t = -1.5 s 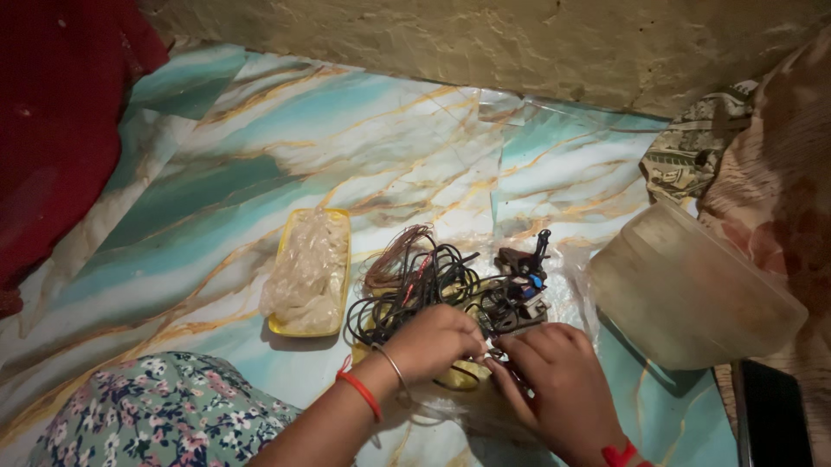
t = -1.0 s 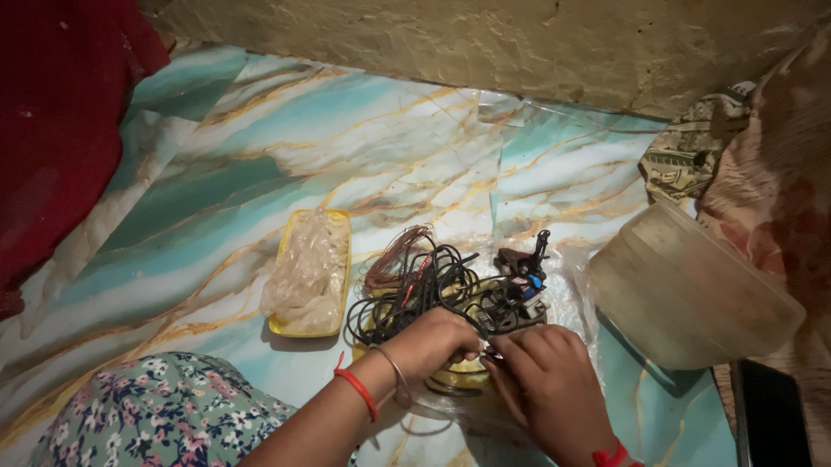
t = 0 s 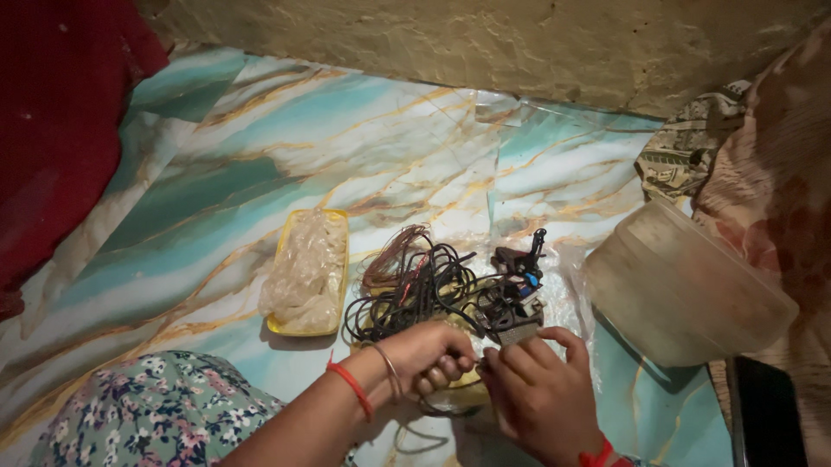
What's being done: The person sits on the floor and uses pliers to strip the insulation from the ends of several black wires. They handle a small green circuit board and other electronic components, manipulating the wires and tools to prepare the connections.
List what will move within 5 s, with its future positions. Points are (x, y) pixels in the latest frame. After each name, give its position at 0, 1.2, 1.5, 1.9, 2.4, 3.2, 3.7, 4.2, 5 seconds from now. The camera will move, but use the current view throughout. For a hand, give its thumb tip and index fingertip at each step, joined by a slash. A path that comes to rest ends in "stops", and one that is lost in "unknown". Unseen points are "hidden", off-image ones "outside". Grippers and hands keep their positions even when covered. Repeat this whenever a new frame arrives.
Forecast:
rusty metal pliers: (484, 366) (516, 344) (516, 341) (513, 338) (511, 336) (512, 337) (510, 330) (519, 327) (512, 331)
left hand: (471, 353)/(456, 361) (488, 335)/(496, 331) (485, 333)/(496, 327) (486, 330)/(494, 325) (493, 325)/(490, 323) (492, 329)/(491, 326) (488, 333)/(492, 317) (476, 326)/(475, 315) (475, 335)/(477, 319)
right hand: (485, 375)/(488, 357) (508, 357)/(498, 344) (508, 353)/(505, 333) (507, 351)/(510, 326) (507, 350)/(511, 318) (505, 348)/(512, 328) (519, 357)/(517, 314) (526, 351)/(542, 309) (513, 355)/(532, 312)

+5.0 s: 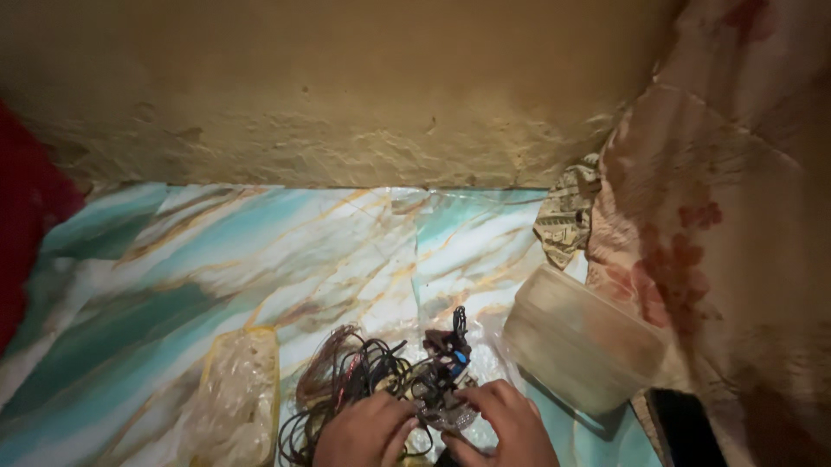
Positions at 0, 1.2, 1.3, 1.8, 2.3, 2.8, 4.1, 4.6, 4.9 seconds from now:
rusty metal pliers: (445, 415) (449, 403) (453, 406) (450, 398) (468, 406) (464, 407) (449, 395) (434, 405) (443, 392)
left hand: (413, 427)/(413, 410) (414, 407)/(413, 398) (415, 410)/(416, 401) (415, 404)/(414, 395) (424, 417)/(420, 407) (418, 408)/(414, 401) (410, 403)/(411, 392) (408, 409)/(410, 394) (395, 392)/(399, 380)
right hand: (450, 440)/(460, 393) (471, 421)/(470, 373) (471, 419)/(472, 377) (470, 429)/(476, 359) (490, 409)/(488, 390) (495, 398)/(489, 390) (453, 415)/(476, 374) (430, 435)/(447, 393) (446, 419)/(469, 372)

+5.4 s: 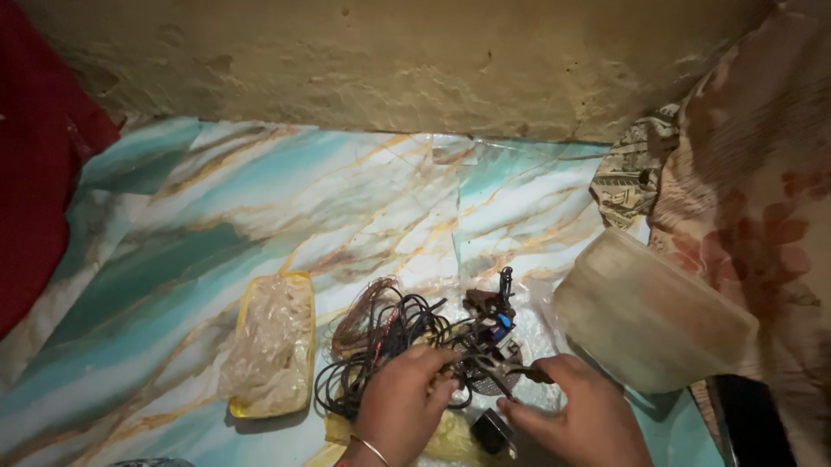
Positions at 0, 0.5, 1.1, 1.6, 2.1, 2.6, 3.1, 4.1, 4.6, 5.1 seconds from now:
rusty metal pliers: (499, 371) (511, 381) (516, 405) (497, 412) (502, 398) (493, 408) (500, 400) (508, 400) (510, 355) (534, 333)
left hand: (454, 384)/(457, 357) (455, 378)/(455, 369) (454, 380)/(455, 375) (454, 380)/(455, 373) (457, 378)/(457, 370) (462, 386)/(449, 386) (454, 376)/(447, 369) (458, 395)/(454, 377) (449, 369)/(449, 351) (461, 386)/(465, 364)
right hand: (504, 403)/(529, 363) (521, 414)/(542, 398) (537, 446)/(536, 411) (516, 451)/(519, 411) (517, 440)/(527, 407) (509, 451)/(525, 412) (526, 438)/(539, 403) (527, 435)/(544, 409) (512, 383)/(509, 375) (545, 355)/(523, 358)

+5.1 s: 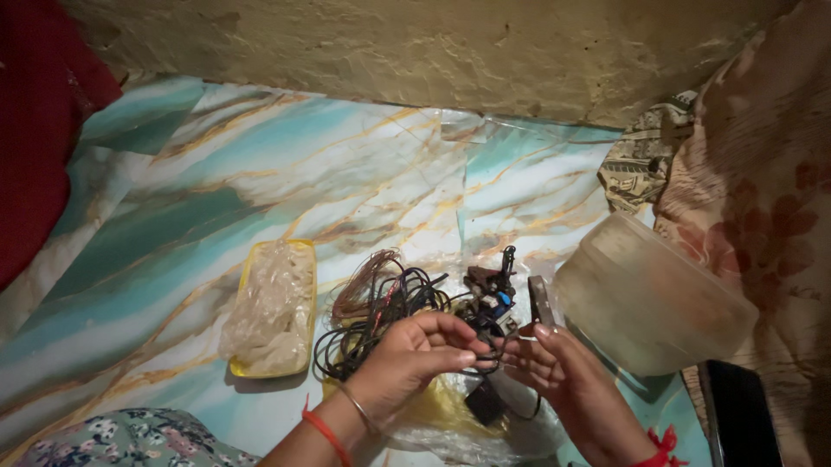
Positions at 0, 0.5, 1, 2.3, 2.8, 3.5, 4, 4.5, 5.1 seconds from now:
rusty metal pliers: (540, 309) (574, 294) (532, 318) (538, 319) (534, 318) (541, 316) (540, 308) (539, 310) (546, 361)
left hand: (466, 357)/(470, 336) (473, 387)/(479, 375) (473, 391)/(485, 358) (476, 404)/(499, 346) (480, 366)/(487, 341) (478, 382)/(486, 337) (491, 396)/(482, 324) (479, 371)/(477, 359) (470, 354)/(472, 347)
right hand: (550, 331)/(527, 333) (593, 314)/(540, 316) (540, 348)/(510, 353) (562, 349)/(512, 348) (552, 350)/(508, 341) (558, 337)/(504, 339) (551, 338)/(516, 328) (549, 336)/(516, 330) (559, 392)/(568, 369)

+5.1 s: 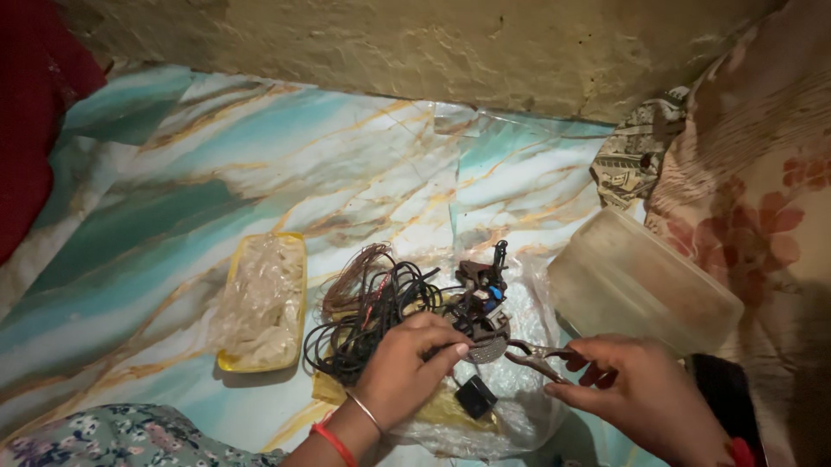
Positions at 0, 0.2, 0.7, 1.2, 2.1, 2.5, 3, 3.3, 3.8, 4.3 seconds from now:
rusty metal pliers: (538, 358) (535, 357) (529, 352) (523, 361) (519, 355) (516, 351) (512, 349) stops
left hand: (462, 351)/(463, 344) (465, 355)/(465, 353) (464, 356)/(462, 354) (465, 359)/(463, 357) (469, 359)/(471, 327) (462, 347)/(467, 328) (466, 350)/(477, 341) (464, 341)/(471, 329) (464, 343)/(471, 332) (464, 345)/(472, 337)
right hand: (550, 389)/(560, 366) (549, 384)/(560, 354) (545, 378)/(560, 336) (537, 383)/(545, 353) (535, 376)/(549, 342) (530, 374)/(544, 342) (529, 374)/(543, 340) (529, 377)/(542, 342) (524, 372)/(537, 344) (521, 374)/(541, 340)

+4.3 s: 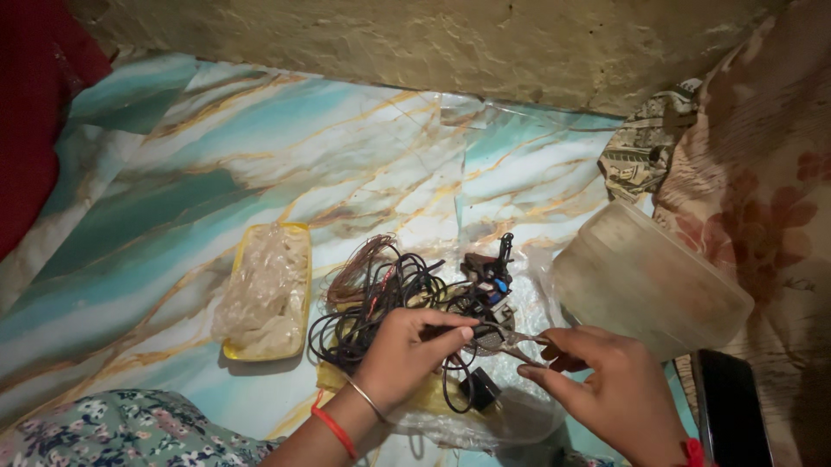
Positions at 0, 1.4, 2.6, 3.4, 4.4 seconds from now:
left hand: (467, 337)/(476, 329) (466, 324)/(466, 360) (455, 315)/(466, 348) (459, 353)/(466, 349) (458, 352)/(460, 354)
right hand: (524, 367)/(545, 333) (525, 370)/(534, 308) (518, 362)/(528, 322) (519, 363)/(522, 308) (530, 375)/(532, 320)

